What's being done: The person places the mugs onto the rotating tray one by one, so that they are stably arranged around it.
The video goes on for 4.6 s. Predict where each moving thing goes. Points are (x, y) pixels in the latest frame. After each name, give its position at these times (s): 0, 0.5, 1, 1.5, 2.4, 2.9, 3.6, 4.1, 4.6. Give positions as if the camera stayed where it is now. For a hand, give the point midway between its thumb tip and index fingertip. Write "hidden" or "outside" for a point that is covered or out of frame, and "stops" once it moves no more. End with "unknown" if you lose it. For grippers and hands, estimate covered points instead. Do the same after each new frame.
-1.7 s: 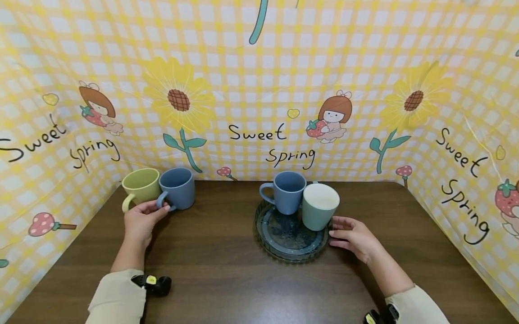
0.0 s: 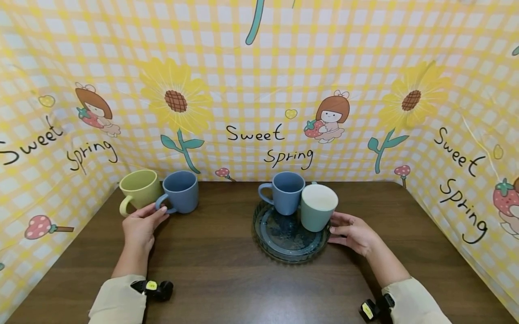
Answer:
blue mug: (181, 192) (184, 193) (185, 194) (189, 194) (196, 195) (202, 195) (211, 194) (219, 194) (224, 194)
blue mug: (287, 193) (289, 193) (291, 193) (292, 193) (295, 192) (297, 192) stops
mint mug with white interior: (318, 207) (318, 209) (319, 210) (319, 212) (320, 214) (319, 216) stops
left hand: (157, 204) (162, 205) (162, 206) (165, 208) (171, 208) (176, 208) (184, 207) (192, 206) (195, 207)
right hand: (320, 219) (321, 222) (321, 224) (321, 226) (321, 228) (321, 230) (321, 225) stops

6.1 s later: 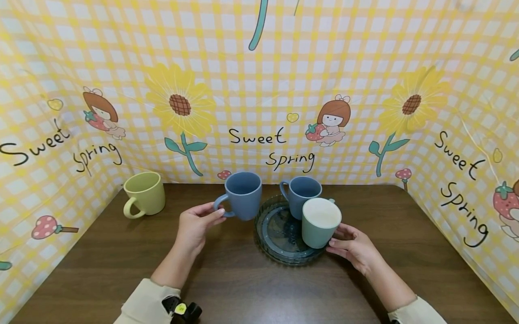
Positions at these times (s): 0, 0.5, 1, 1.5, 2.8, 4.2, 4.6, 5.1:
blue mug: (243, 195) (252, 193) (261, 192) (267, 192) (275, 201) (280, 197) stops
blue mug: (304, 194) (305, 194) (305, 194) (305, 194) (307, 194) (314, 197) stops
mint mug with white interior: (320, 223) (320, 223) (320, 223) (320, 223) (318, 225) (313, 230) stops
left hand: (214, 206) (223, 203) (233, 202) (240, 202) (252, 216) (251, 204) (245, 207) (235, 210)

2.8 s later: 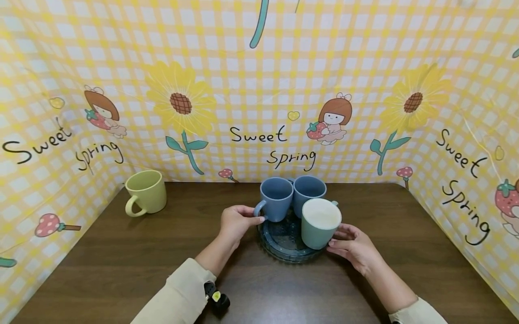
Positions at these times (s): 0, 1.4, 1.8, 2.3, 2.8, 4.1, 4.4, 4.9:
left hand: (253, 214) (252, 203) (246, 205) (237, 209) (222, 210) (193, 208) (184, 208) (170, 207)

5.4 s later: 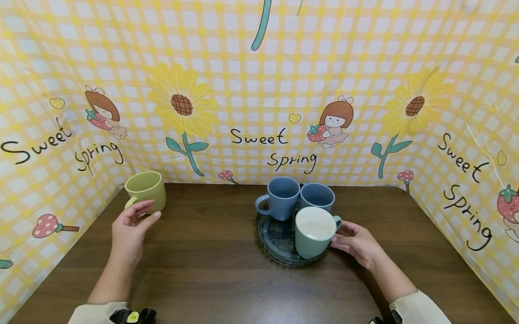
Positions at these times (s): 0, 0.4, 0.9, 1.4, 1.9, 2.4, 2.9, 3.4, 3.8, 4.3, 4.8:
yellow-green mug: (146, 190) (146, 190) (146, 190) (146, 190) (146, 192) (146, 192) (147, 194) (151, 196) (156, 196) (162, 197) (170, 198)
left hand: (151, 206) (136, 205) (131, 204) (127, 203) (129, 203) (129, 205) (130, 207) (133, 209) (136, 210) (141, 211) (147, 212)

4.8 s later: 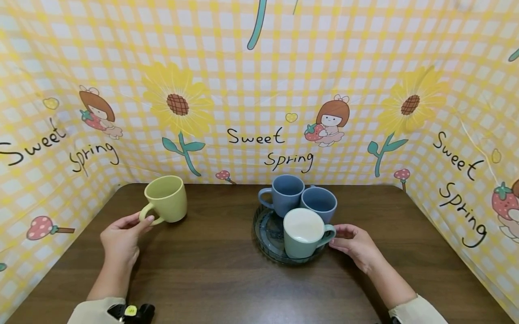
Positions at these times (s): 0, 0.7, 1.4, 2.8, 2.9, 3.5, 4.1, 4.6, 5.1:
yellow-green mug: (166, 199) (175, 199) (183, 199) (194, 198) (196, 197) (204, 197) (210, 197) (215, 197) (221, 197)
mint mug with white interior: (303, 232) (304, 233) (303, 232) (300, 233) (299, 233) (297, 233) (295, 232) stops
left hand: (143, 213) (149, 212) (155, 210) (165, 209) (166, 209) (173, 208) (179, 207) (184, 207) (190, 207)
right hand: (320, 234) (322, 223) (320, 223) (321, 227) (321, 227) (321, 229) stops

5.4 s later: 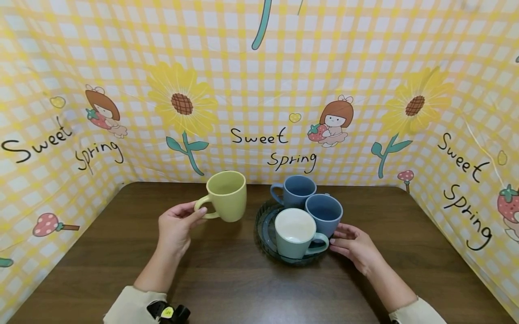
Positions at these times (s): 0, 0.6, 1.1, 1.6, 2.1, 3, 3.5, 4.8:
yellow-green mug: (227, 195) (233, 196) (241, 196) (248, 198) (254, 198) (264, 197) (269, 195) (276, 197)
left hand: (196, 205) (202, 205) (209, 205) (217, 207) (224, 206) (234, 205) (240, 205) (249, 211)

